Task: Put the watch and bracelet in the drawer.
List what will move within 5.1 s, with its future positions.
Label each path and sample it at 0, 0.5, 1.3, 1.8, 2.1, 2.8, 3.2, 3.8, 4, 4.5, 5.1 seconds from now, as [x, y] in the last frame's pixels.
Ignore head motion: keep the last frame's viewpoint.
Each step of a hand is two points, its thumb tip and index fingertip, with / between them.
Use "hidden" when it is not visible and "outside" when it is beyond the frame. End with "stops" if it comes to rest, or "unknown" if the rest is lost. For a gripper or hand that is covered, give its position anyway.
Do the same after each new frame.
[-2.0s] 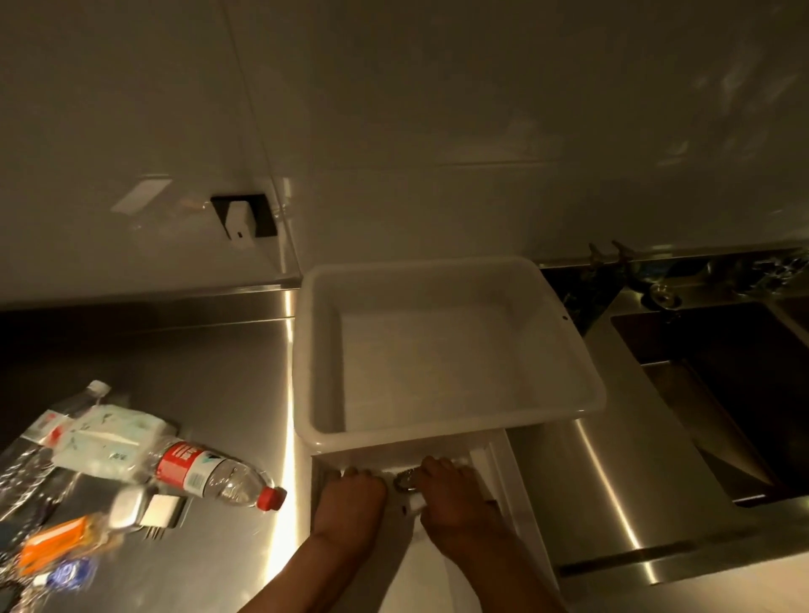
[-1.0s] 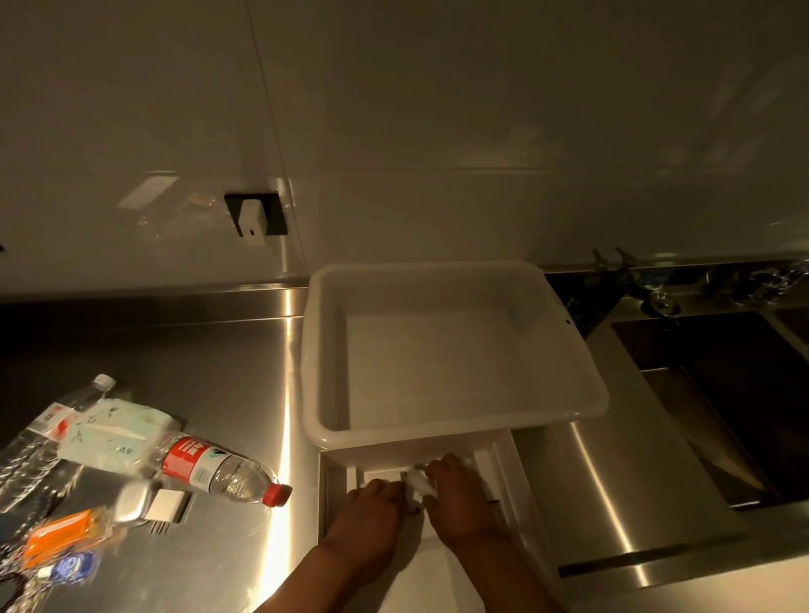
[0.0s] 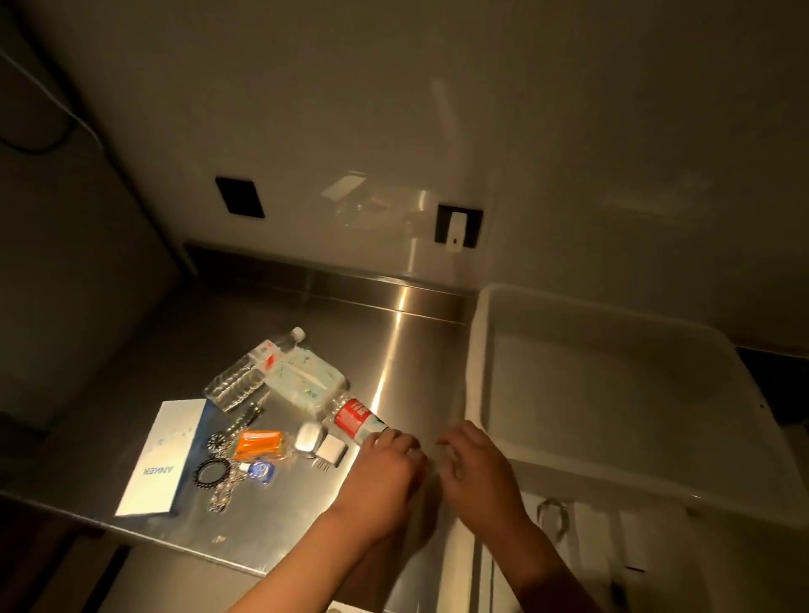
metal wristwatch: [227, 435] [227, 435] [239, 428] [240, 438] [234, 443] [248, 419] [362, 403] [543, 507] [560, 539] [548, 549] [536, 560]
black bead bracelet with silver chain: [212, 473] [212, 473] [212, 473] [214, 491] [222, 482] [278, 419] [419, 406] [612, 496] [635, 513] [619, 516] [588, 531]
left hand: [418, 477]/[427, 464] [241, 473]/[252, 453] [211, 457]/[222, 436] [206, 461]/[222, 446] [212, 465]/[221, 441] [244, 432]/[243, 395] [363, 422]/[370, 384] [562, 539]/[585, 504] [580, 573]/[600, 548] [529, 548]/[546, 534] [524, 531]/[526, 526]
right hand: [447, 456]/[437, 443] [301, 472]/[291, 442] [224, 496]/[205, 477] [231, 506]/[223, 496] [244, 477]/[236, 476] [288, 436]/[278, 422] [424, 429]/[417, 415] [610, 519]/[616, 505] [633, 538]/[640, 525] [625, 540]/[623, 524] [590, 553]/[592, 535]

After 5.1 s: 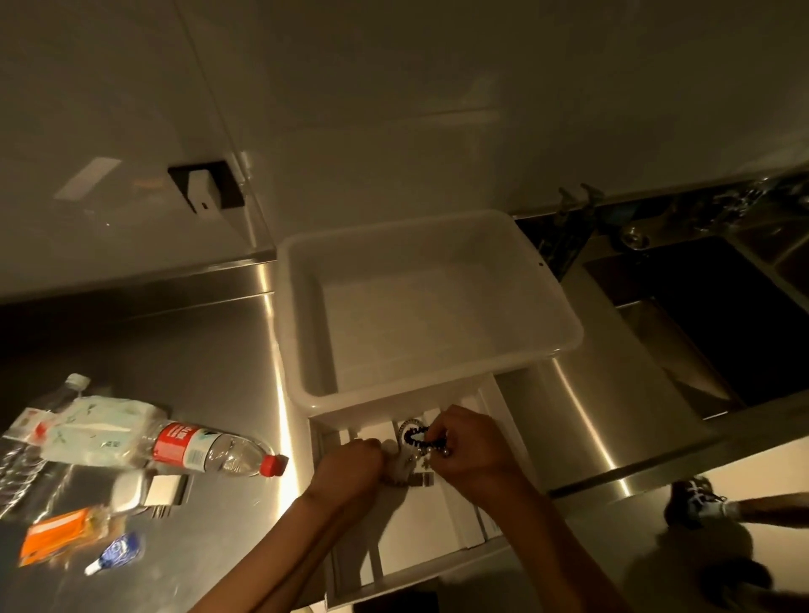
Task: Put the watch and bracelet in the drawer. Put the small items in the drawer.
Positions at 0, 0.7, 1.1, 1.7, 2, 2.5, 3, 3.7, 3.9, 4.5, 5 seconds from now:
metal wristwatch: [407, 479] [389, 481] [378, 475] stops
black bead bracelet with silver chain: [423, 439] [396, 491] [404, 507] [392, 505] stops
orange packet: [59, 535] [59, 535] [59, 535] [59, 535] [59, 535] [66, 532] [72, 530] [22, 547] [10, 534] [313, 462] [381, 501]
silver earbud case: [129, 490] [129, 490] [129, 490] [129, 490] [129, 490] [129, 490] [123, 498] [114, 511] [86, 494] [397, 463] [424, 497]
left hand: [379, 465]/[382, 458] [378, 484]/[383, 472] [400, 517]/[401, 504] [354, 479]/[371, 467] [258, 480]/[277, 457] [32, 566]/[56, 522] [42, 556]/[51, 508] [1, 576]/outside outside [297, 486]/[302, 455] [375, 522]/[371, 506]
right hand: [432, 455]/[427, 440] [423, 488]/[403, 471] [436, 521]/[416, 508] [386, 459]/[380, 465] [305, 434]/[284, 432] [145, 540]/[115, 524] [106, 513]/[94, 482] [111, 521]/[89, 496] [62, 521]/[42, 471] [375, 493]/[384, 438] [419, 517]/[405, 481]

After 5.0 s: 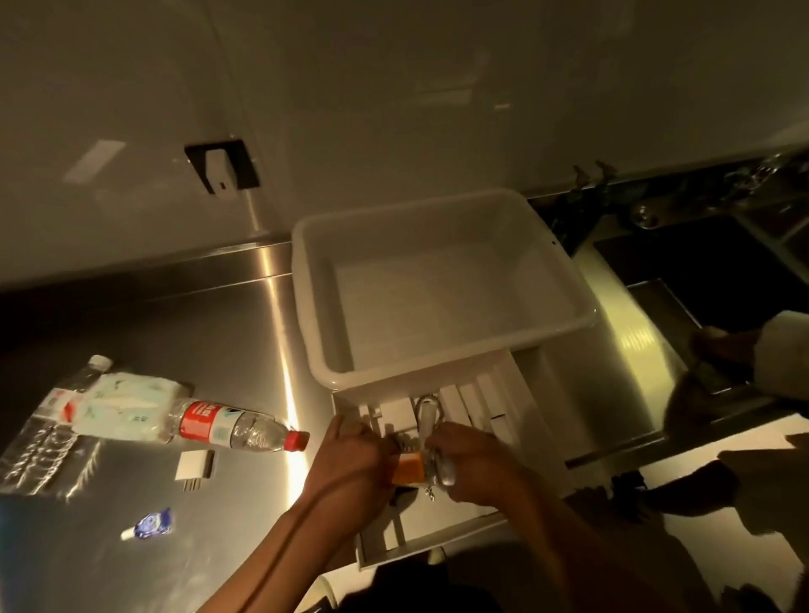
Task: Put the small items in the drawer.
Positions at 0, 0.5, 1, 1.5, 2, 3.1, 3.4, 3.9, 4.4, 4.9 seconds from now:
orange packet: [406, 469] [432, 495] [440, 509] [440, 514] [424, 513] stops
blue correction tape: [150, 525] [150, 525] [150, 525] [150, 525] [150, 525] [150, 525] [157, 522] [145, 514] [161, 454] [328, 397]
white plug charger: [193, 465] [193, 465] [193, 465] [193, 465] [193, 465] [193, 465] [196, 456] [202, 439] [209, 419] [411, 398]
left hand: [404, 488]/[398, 473] [425, 502]/[424, 480] [428, 496]/[424, 486] [426, 486]/[423, 476] [390, 445]/[391, 427] [125, 541]/[125, 513] [145, 525]/[148, 523] [140, 521]/[139, 510] [163, 469]/[151, 450] [335, 412]/[333, 389]
right hand: [440, 485]/[426, 452] [445, 459]/[431, 442] [464, 477]/[437, 456] [458, 480]/[436, 464] [416, 447]/[401, 430] [170, 493]/[141, 457] [171, 481]/[157, 469] [161, 481]/[162, 472] [200, 441]/[183, 405] [401, 418]/[401, 381]

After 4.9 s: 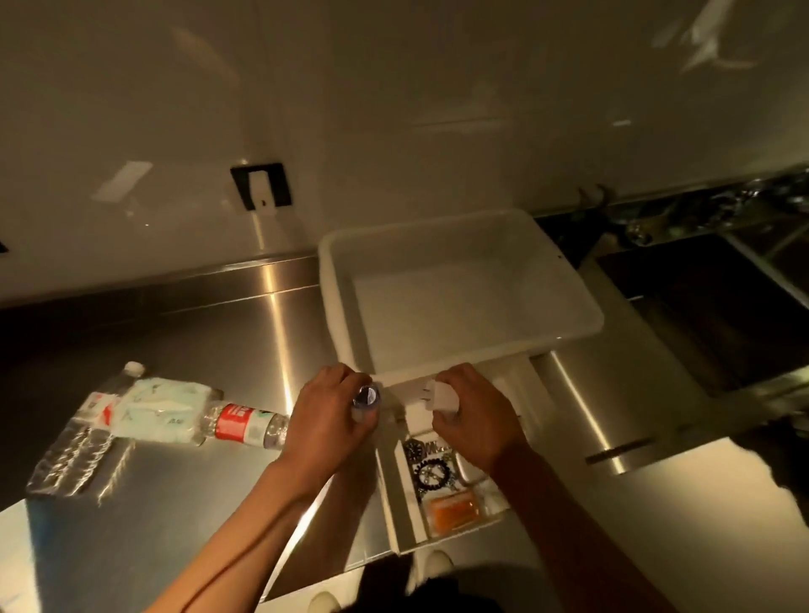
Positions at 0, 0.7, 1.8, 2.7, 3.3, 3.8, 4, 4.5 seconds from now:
blue correction tape: [365, 396] [445, 439] [449, 451] [493, 413] [486, 404] stops
white plug charger: [442, 397] [481, 466] hidden [490, 496] [490, 496] [490, 496] [490, 496] hidden
left hand: [375, 408]/[372, 387] [464, 447]/[455, 429] [463, 460]/[460, 433] [467, 445]/[473, 428] [455, 447]/[462, 432] [452, 443]/[460, 428] [441, 437]/[450, 424] [370, 423]/[377, 404]
right hand: [434, 415]/[434, 380] [473, 480]/[490, 463] [473, 451]/[468, 449] [496, 409]/[502, 417] [493, 399]/[498, 399] [495, 400]/[502, 405] [490, 399]/[493, 405] [402, 403]/[407, 381]

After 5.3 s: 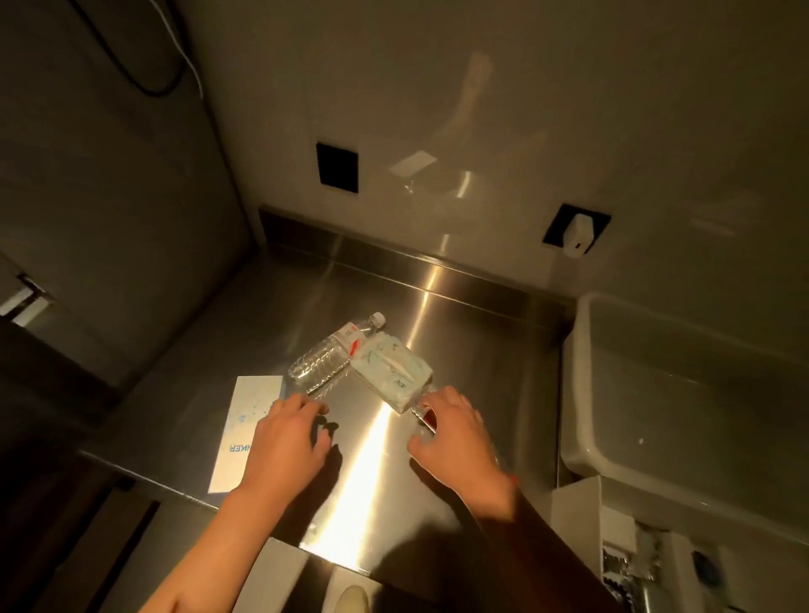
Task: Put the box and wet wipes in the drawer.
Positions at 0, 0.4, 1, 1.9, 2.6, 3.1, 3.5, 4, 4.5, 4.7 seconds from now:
white Anker box: [245, 430] [255, 420] [253, 428] [361, 378] [687, 527] [702, 544] [662, 551] [657, 546] stops
pale green wet wipes pack: [391, 370] [383, 368] [380, 361] [470, 369] outside outside outside outside outside outside
left hand: [330, 429]/[330, 408] [287, 434]/[255, 398] [279, 443]/[236, 396] [378, 422]/[351, 352] [707, 593]/[720, 506] [733, 608]/[738, 530] [683, 600]/[696, 532] [637, 573]/[669, 538] [628, 544]/[639, 542] [639, 566]/[656, 553]
right hand: [416, 435]/[418, 409] [379, 401]/[391, 361] [357, 372]/[387, 340] [457, 407]/[497, 334] outside/[805, 587] outside/[740, 611] outside/[713, 608] outside/[684, 598] outside/[654, 567] outside/[673, 572]

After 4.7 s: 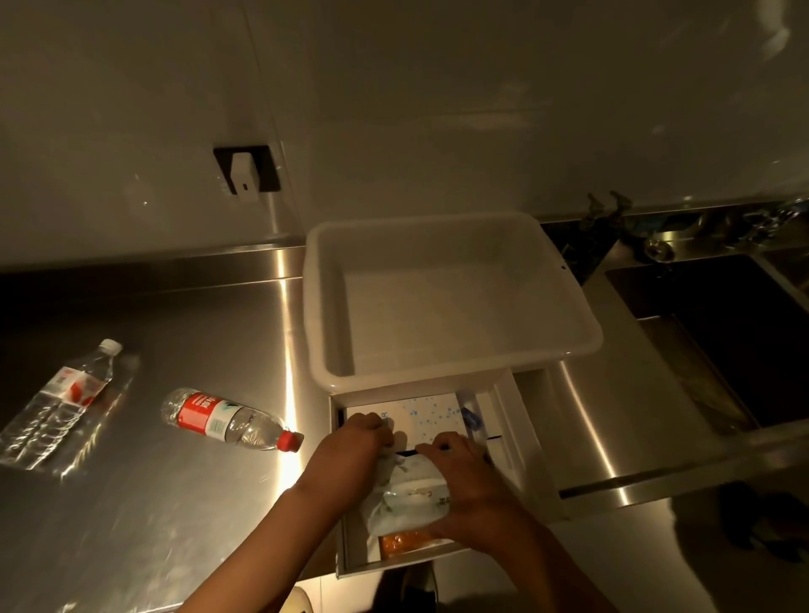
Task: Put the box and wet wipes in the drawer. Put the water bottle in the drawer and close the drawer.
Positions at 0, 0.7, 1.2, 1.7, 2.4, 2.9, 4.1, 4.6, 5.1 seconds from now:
clear bottle with white cap: [59, 404] [59, 404] [59, 404] [59, 404] [70, 399] [91, 399] [344, 338] [427, 412] [414, 415]
bottle with red cap and label: [229, 421] [229, 421] [229, 421] [229, 421] [210, 420] [218, 428] [401, 377] [446, 479] [408, 468]
left hand: [381, 456]/[397, 435] [391, 479]/[399, 457] [385, 474]/[399, 447] [211, 448]/[216, 429] [33, 439]/[12, 409] [45, 445]/[15, 410] [305, 382]/[299, 326] [391, 441]/[403, 385] [379, 434]/[391, 393]
right hand: [421, 527]/[415, 443] [433, 504]/[429, 462] [428, 488]/[424, 446] [266, 440]/[265, 402] [166, 437]/[186, 404] [178, 442]/[198, 400] [384, 420]/[383, 333] [467, 497]/[430, 423] [400, 492]/[385, 435]

